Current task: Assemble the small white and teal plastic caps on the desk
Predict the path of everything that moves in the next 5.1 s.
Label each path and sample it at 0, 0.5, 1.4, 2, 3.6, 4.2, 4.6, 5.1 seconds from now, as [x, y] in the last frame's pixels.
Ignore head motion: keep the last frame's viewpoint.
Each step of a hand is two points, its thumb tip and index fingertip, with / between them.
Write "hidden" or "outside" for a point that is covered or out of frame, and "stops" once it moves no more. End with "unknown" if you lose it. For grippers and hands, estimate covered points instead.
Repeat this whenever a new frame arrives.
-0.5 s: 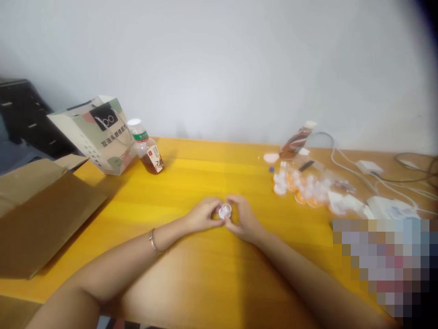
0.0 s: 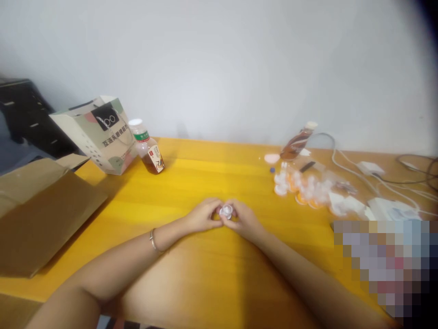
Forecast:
clear round plastic lid: [227, 211] [226, 212] [227, 212] [227, 213] hidden [250, 169] stops
white round plastic cap: [225, 213] [225, 213] [226, 215] [225, 214] [226, 216] [224, 221] [223, 226] [222, 233]
left hand: [223, 221]/[221, 215] [224, 221]/[223, 214] [226, 223]/[223, 215] [226, 222]/[223, 214] [228, 224]/[227, 214] [230, 230]/[222, 220] [228, 235]/[220, 225] [228, 238]/[221, 225]

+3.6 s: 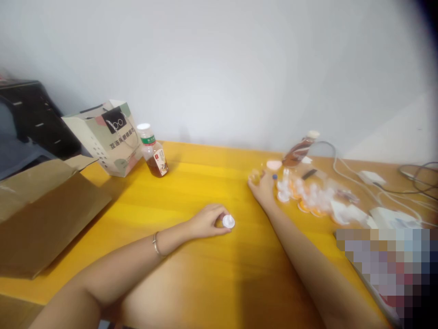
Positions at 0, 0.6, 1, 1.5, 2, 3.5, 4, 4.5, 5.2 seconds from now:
white round plastic cap: [229, 221] [227, 227] [226, 232] [225, 240] [225, 237] [220, 246] stops
left hand: [230, 230]/[230, 219] [232, 236]/[225, 225] [231, 241]/[223, 230] [231, 244]/[223, 231] [229, 241]/[222, 227] [228, 222]/[233, 215] [229, 226]/[234, 221] stops

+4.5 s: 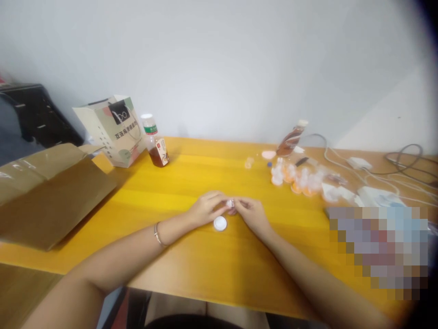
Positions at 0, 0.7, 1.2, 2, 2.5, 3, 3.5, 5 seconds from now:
small white plastic insert: [231, 204] [229, 205] [245, 197] stops
small white plastic insert: hidden hidden [224, 196] [227, 199] [229, 204] [227, 201] [227, 202] [227, 198]
small white plastic insert: hidden hidden hidden hidden hidden [229, 204] [231, 203] [235, 196]
left hand: [228, 207]/[232, 201] [228, 209]/[231, 202] [223, 201]/[227, 193] [226, 202]/[233, 195] [228, 204]/[227, 196] [224, 200]/[226, 203] [225, 199]/[226, 205] [224, 196]/[225, 201]
right hand: [233, 201]/[227, 203] [231, 201]/[230, 204] [245, 197]/[244, 199] [245, 194]/[244, 195] [232, 203]/[229, 203] [232, 202]/[228, 202] [233, 199]/[231, 201] [237, 194]/[238, 196]

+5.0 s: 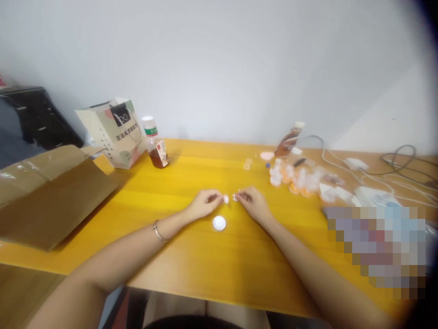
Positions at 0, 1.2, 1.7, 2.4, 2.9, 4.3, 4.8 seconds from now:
white round plastic cap: [219, 223] [219, 223] [220, 220] [223, 218] [238, 181] [233, 178] [233, 178]
small white plastic insert: [227, 199] [235, 197] stops
small white plastic insert: [235, 196] [268, 195] stops
left hand: [223, 197]/[224, 202] [215, 237]/[224, 215] [220, 232]/[223, 216] [225, 232]/[225, 215] [226, 231]/[227, 215] [224, 231]/[225, 219] [225, 221]/[226, 218]
right hand: [237, 195]/[237, 197] [267, 192]/[270, 192] [266, 191]/[271, 193] [227, 225]/[228, 219] [239, 184]/[242, 184] [227, 227]/[226, 218] [228, 222]/[230, 219]

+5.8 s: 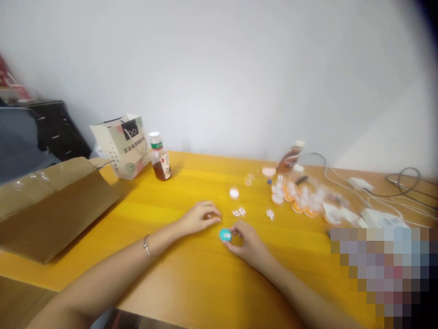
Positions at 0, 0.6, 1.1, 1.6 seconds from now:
tiny white plastic piece: [227, 236] [227, 236] [227, 236] [202, 210]
left hand: [220, 220]/[221, 218] [228, 237]/[229, 236] [229, 235]/[229, 236] [204, 210]/[203, 210]

